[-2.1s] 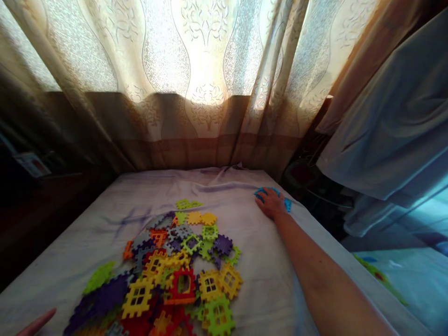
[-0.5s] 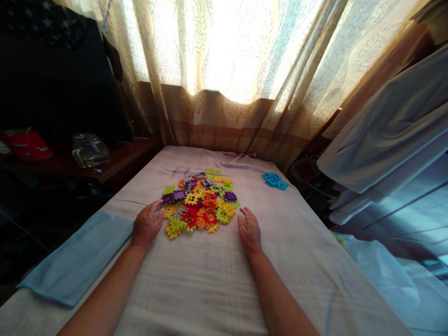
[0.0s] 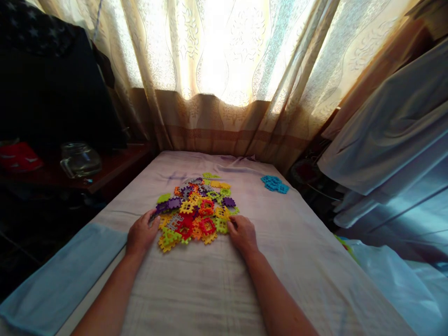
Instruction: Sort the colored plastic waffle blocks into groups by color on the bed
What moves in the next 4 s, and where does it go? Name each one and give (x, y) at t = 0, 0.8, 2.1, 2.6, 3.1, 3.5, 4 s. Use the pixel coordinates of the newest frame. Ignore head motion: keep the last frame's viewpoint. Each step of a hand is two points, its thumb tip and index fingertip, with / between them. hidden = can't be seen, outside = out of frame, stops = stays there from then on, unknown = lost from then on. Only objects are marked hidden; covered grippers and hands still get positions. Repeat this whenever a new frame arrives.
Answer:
yellow window block: (230, 218) (255, 214) (255, 214) (255, 214) hidden hidden hidden
lime green window block: (221, 225) (221, 225) (212, 220) (229, 200) stops
right hand: (229, 222)/(228, 220) (236, 217)/(235, 213) (219, 232)/(219, 222) (238, 217)/(235, 219) (269, 213)/(270, 211) (235, 219)/(233, 212) (217, 221)/(216, 217)

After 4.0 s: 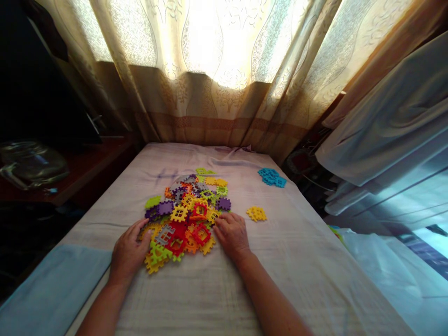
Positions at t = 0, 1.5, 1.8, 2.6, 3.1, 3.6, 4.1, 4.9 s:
yellow window block: (212, 215) (257, 208) (257, 208) (257, 208) (257, 208) hidden hidden hidden
red frame block: (201, 234) (201, 234) (206, 226) (220, 219) stops
solid yellow block: hidden (206, 247) (206, 247) (206, 229) (236, 214) (256, 210) (255, 209) hidden
solid yellow block: hidden hidden hidden hidden (206, 232) (206, 232) (206, 232) (246, 210)
right hand: (215, 226)/(213, 223) (212, 238)/(215, 234) (207, 233)/(207, 230) (212, 234)/(212, 235) (245, 213)/(242, 224) (268, 210)/(266, 209) (213, 236)/(212, 229) (254, 211)/(251, 209)

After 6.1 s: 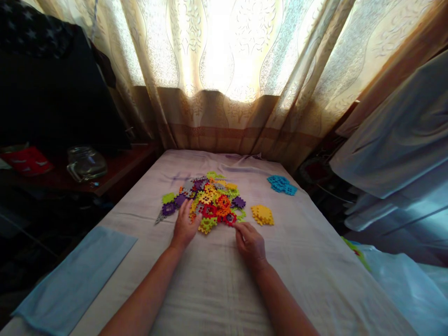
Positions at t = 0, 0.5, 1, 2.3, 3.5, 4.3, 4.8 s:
solid yellow block: hidden (207, 224) (209, 221) (255, 205) (269, 214) stops
left hand: (198, 214)/(192, 201) (172, 207)/(171, 200) (172, 206)/(170, 201) (179, 209)/(180, 205) stops
right hand: (238, 230)/(231, 225) (216, 217)/(212, 209) (210, 225)/(208, 228) (253, 209)/(248, 206) (199, 220)/(199, 219) (279, 205)/(278, 207) (242, 200)/(239, 200)

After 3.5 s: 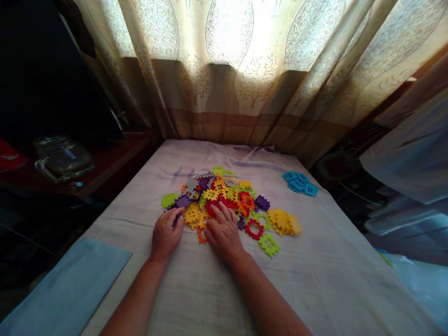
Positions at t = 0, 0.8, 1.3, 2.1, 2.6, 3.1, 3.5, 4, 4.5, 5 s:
yellow window block: (194, 216) (194, 216) (194, 216) (194, 216) (193, 214) (241, 204) (282, 217) stops
yellow frame block: hidden hidden hidden hidden hidden (195, 221) (195, 221) (195, 221) (193, 221) (201, 210)
left hand: (181, 217)/(185, 210) (181, 216)/(183, 210) (182, 216)/(184, 210) (173, 215)/(179, 208) (176, 215)/(178, 207) stops
right hand: (206, 228)/(206, 226) (302, 211)/(299, 211) (258, 205)/(253, 204) (197, 221)/(197, 220) (198, 219)/(199, 219) (251, 202)/(246, 202) (303, 211)/(299, 212) (270, 203)/(266, 204) (192, 234)/(193, 228) (202, 217)/(200, 218)

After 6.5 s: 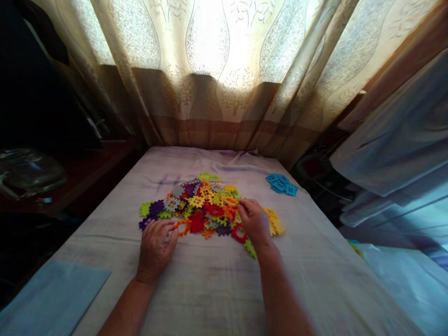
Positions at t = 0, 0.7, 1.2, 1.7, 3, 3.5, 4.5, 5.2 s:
yellow frame block: (234, 203) (259, 215) (265, 218) hidden hidden hidden hidden hidden
yellow window block: (196, 202) (196, 202) (195, 201) (230, 202) hidden hidden hidden hidden
left hand: (175, 230)/(177, 228) (173, 229)/(175, 219) (175, 229)/(177, 227) (175, 228)/(177, 226) (175, 228)/(176, 226) (174, 229)/(176, 225) (192, 238)/(194, 222) (178, 244)/(182, 231)
right hand: (240, 206)/(235, 204) (261, 209)/(257, 207) (200, 208)/(199, 206) (229, 200)/(226, 200) (259, 221)/(253, 214) (261, 221)/(260, 215) (245, 214)/(240, 209) (220, 223)/(217, 219)

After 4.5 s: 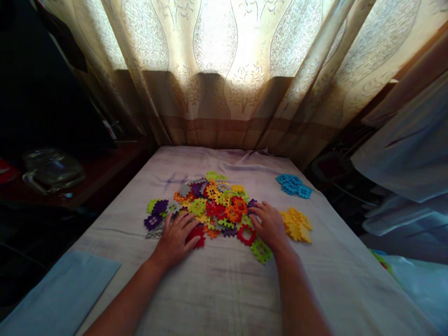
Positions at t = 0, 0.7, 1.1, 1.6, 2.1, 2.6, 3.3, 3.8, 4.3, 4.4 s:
solid yellow block: hidden (200, 219) (200, 219) (200, 219) (196, 219) (193, 226) (263, 204) (280, 213) stops
left hand: (197, 236)/(199, 221) (183, 242)/(187, 229) (176, 236)/(184, 226) stops
right hand: (251, 215)/(247, 210) (225, 223)/(222, 219) (219, 225)/(217, 222) (197, 236)/(199, 226) (194, 228)/(197, 217) (193, 233)/(196, 224) (261, 207)/(266, 203) (279, 209)/(280, 206) (200, 215)/(198, 204) (193, 215)/(192, 202)

